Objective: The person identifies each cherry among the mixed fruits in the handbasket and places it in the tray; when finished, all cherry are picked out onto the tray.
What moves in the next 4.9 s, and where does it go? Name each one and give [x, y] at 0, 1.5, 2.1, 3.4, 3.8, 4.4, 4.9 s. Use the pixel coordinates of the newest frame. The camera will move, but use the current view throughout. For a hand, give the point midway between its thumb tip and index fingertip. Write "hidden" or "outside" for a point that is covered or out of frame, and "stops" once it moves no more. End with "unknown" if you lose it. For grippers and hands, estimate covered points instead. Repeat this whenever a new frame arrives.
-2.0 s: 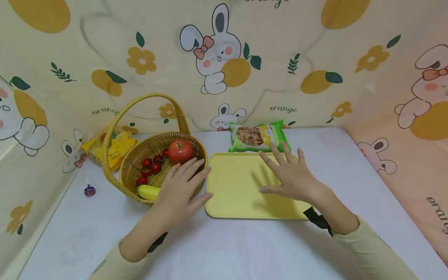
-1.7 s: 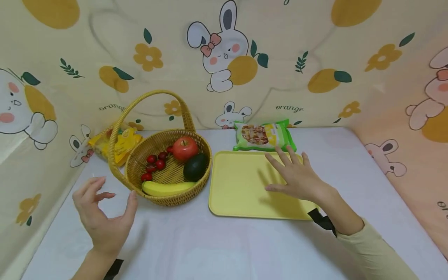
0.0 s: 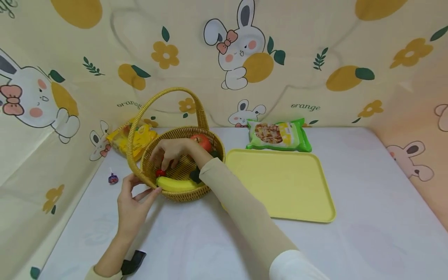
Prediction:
red cherry: [161, 173] [216, 130] [245, 153] [246, 157] stops
red cherry: [166, 155] [166, 155] [166, 155] [166, 155] [164, 160] [161, 167] [158, 159]
right hand: [161, 165] [215, 134] [246, 156] [159, 148] [165, 154] [165, 166] [162, 162]

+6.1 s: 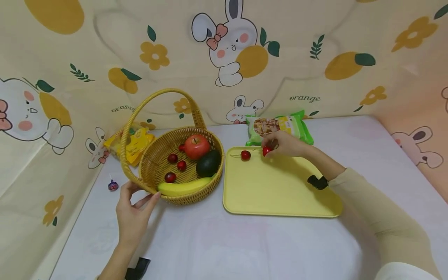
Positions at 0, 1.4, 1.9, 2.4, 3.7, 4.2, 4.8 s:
red cherry: [170, 177] [170, 177] [167, 178] [172, 179] [286, 144] [290, 155] [291, 154]
right hand: [268, 152] [157, 162] [169, 177] [175, 179] [287, 144] [292, 155] [282, 145]

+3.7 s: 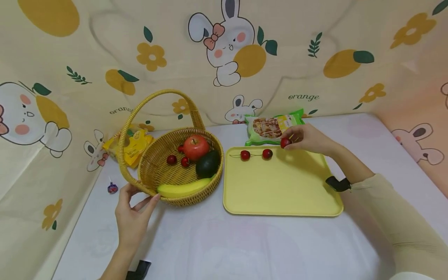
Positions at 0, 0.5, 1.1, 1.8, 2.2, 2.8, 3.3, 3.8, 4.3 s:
red cherry: [285, 143] [289, 154] stops
red cherry: [171, 160] [171, 160] [171, 160] [171, 160] [171, 160] [168, 165] [157, 154] [209, 123] [248, 161]
right hand: [286, 143] [292, 154] [282, 144] [164, 148] [165, 158] [172, 166] [161, 156] [208, 127] [249, 163]

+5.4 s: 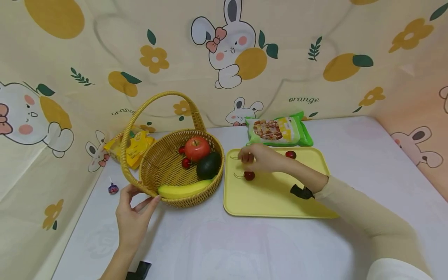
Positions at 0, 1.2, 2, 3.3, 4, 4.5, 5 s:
red cherry: [186, 163] [186, 163] [176, 177] [259, 167] [269, 174] stops
right hand: [244, 164] [171, 156] [179, 180] [261, 170] [263, 171] [169, 143] [155, 137]

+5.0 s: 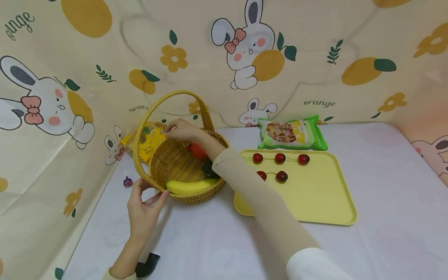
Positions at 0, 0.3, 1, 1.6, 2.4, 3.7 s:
red cherry: hidden hidden hidden [179, 168] [172, 147] [303, 179]
right hand: [170, 135] [173, 140] [179, 155] [182, 168] [176, 152] [305, 179]

